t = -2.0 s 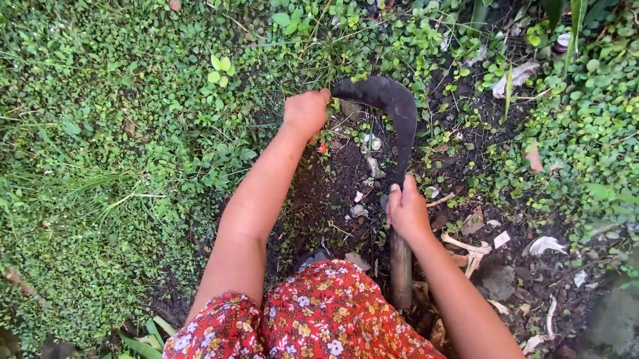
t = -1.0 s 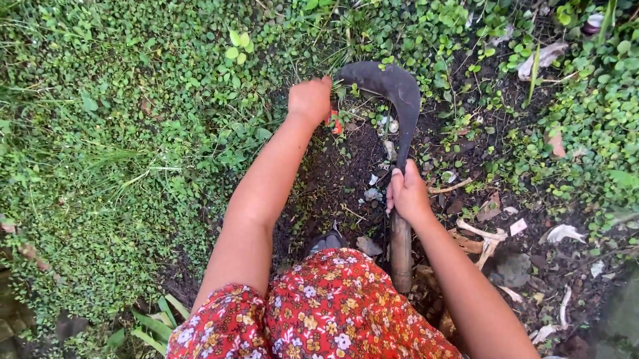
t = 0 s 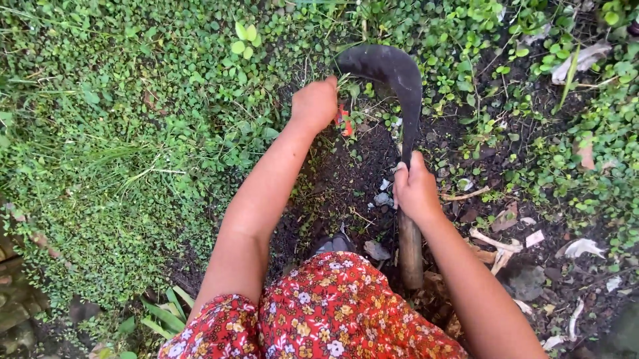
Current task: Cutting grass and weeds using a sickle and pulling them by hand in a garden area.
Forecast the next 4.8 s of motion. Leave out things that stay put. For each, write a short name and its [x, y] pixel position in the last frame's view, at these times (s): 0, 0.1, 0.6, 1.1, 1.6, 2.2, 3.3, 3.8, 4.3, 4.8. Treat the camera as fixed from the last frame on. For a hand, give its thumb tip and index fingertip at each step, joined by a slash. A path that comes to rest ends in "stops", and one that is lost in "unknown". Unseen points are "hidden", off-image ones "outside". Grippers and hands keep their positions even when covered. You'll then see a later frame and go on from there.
sickle with dark curved blade and wooden handle: [411, 120] [418, 129] [430, 134] [436, 182] [408, 158] [398, 133] [402, 186] [391, 165] [448, 169] [435, 202]
bunch of grass and weeds: [339, 84] [337, 82] [318, 88] [328, 98] [305, 90] [293, 90] [300, 139] [283, 124] [363, 119] [340, 110]
small red plastic wrapper: [344, 121] [344, 121] [344, 121] [336, 138] [332, 132] [336, 203] stops
left hand: [330, 97]/[334, 91] [330, 98]/[333, 92] [325, 106]/[316, 92] [337, 109]/[320, 102] [310, 100]/[299, 87] [303, 102]/[287, 90] [303, 154]/[298, 145] [301, 132]/[284, 124] [360, 134]/[356, 108] [337, 126]/[333, 110]
right hand: [402, 167]/[399, 170] [407, 175]/[404, 177] [419, 178]/[414, 182] [431, 215]/[426, 219] [405, 192]/[398, 195] [393, 173]/[391, 162] [407, 219]/[404, 221] [399, 204]/[396, 199] [437, 207]/[434, 210] [433, 238]/[430, 243]

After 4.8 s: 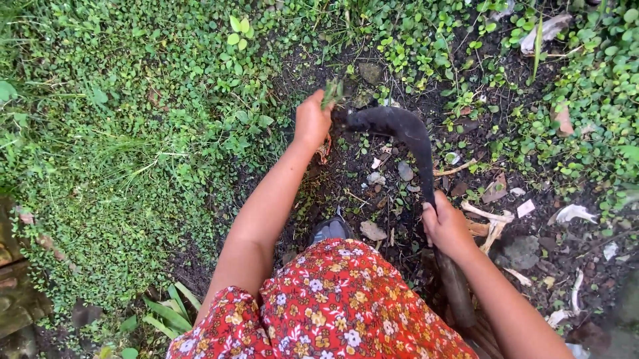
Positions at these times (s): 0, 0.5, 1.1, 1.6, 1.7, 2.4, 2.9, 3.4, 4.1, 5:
sickle with dark curved blade and wooden handle: [425, 171] [404, 141] [387, 142] [409, 162] [404, 151] [383, 158] [393, 200] [369, 177] [387, 180] [460, 193]
bunch of grass and weeds: [330, 94] [330, 99] [315, 123] [314, 124] [317, 121] [288, 155] [286, 164] [278, 161] [316, 196] [307, 121]
left hand: [329, 109]/[325, 94] [326, 115]/[318, 105] [317, 139]/[307, 128] [332, 139]/[306, 124] [329, 140]/[309, 126] [288, 170]/[282, 150] [285, 178]/[283, 171] [282, 171]/[272, 162] [316, 210]/[309, 196] [325, 129]/[296, 117]
right hand: [426, 205]/[424, 211] [405, 179]/[401, 181] [387, 182]/[390, 174] [405, 201]/[403, 202] [399, 191]/[398, 191] [386, 200]/[387, 192] [410, 235]/[411, 226] [381, 216]/[382, 210] [404, 215]/[406, 209] [477, 236]/[481, 236]

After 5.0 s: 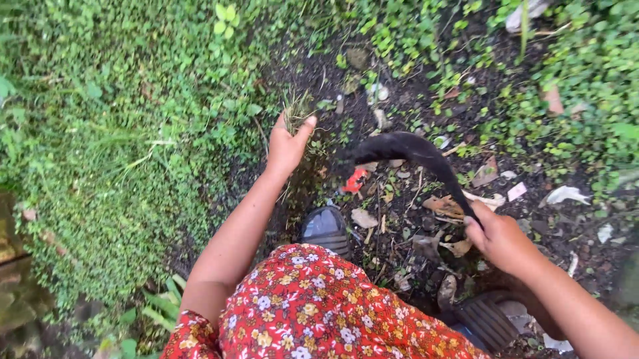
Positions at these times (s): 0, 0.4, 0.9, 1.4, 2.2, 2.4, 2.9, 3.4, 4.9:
sickle with dark curved blade and wooden handle: [449, 182] [584, 137] [543, 118] [521, 92] [481, 95] [488, 108] [495, 91] [494, 95] [485, 105]
bunch of grass and weeds: [295, 113] [398, 90] [433, 58] [401, 2] [415, 12] [409, 28] [415, 42] [407, 25] [393, 39]
left hand: [312, 120]/[285, 110] [372, 89]/[393, 81] [408, 47]/[422, 44] [370, 11]/outside [393, 11]/[411, 2] [386, 30]/[407, 9] [388, 39]/[407, 34] [369, 33]/[390, 29] [373, 54]/[381, 25]
right hand: [467, 223]/[471, 223] [544, 178]/[545, 187] [506, 157]/[503, 161] [485, 132]/[485, 137] [457, 130]/[452, 132] [464, 142]/[460, 147] [467, 131]/[464, 134] [464, 135]/[460, 138] [456, 146]/[451, 149]

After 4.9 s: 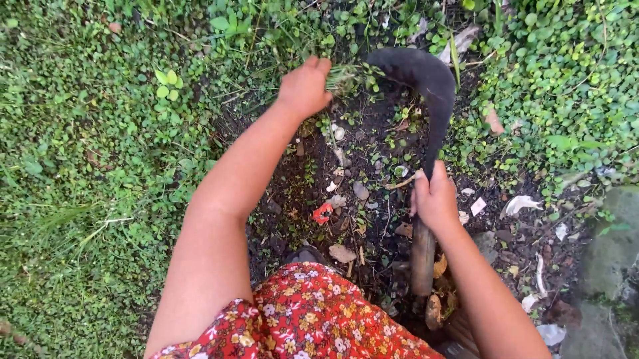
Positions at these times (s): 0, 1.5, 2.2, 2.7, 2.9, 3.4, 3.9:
sickle with dark curved blade and wooden handle: [437, 134] [411, 76] [392, 74] [389, 122] [376, 92] [388, 136] [368, 74]
bunch of grass and weeds: [342, 79] [330, 48] [317, 48] [301, 61] [304, 56] [291, 59] [301, 57]
left hand: [326, 95]/[328, 67] [303, 54]/[311, 42] [286, 66]/[303, 49] [273, 77]/[285, 60] [293, 74]/[288, 56] [263, 67]/[276, 53] [268, 64]/[281, 44]
right hand: [419, 175]/[415, 178] [393, 117]/[391, 115] [378, 117]/[375, 115] [377, 155]/[375, 156] [366, 133]/[364, 133] [382, 169]/[380, 172] [357, 115]/[356, 116]

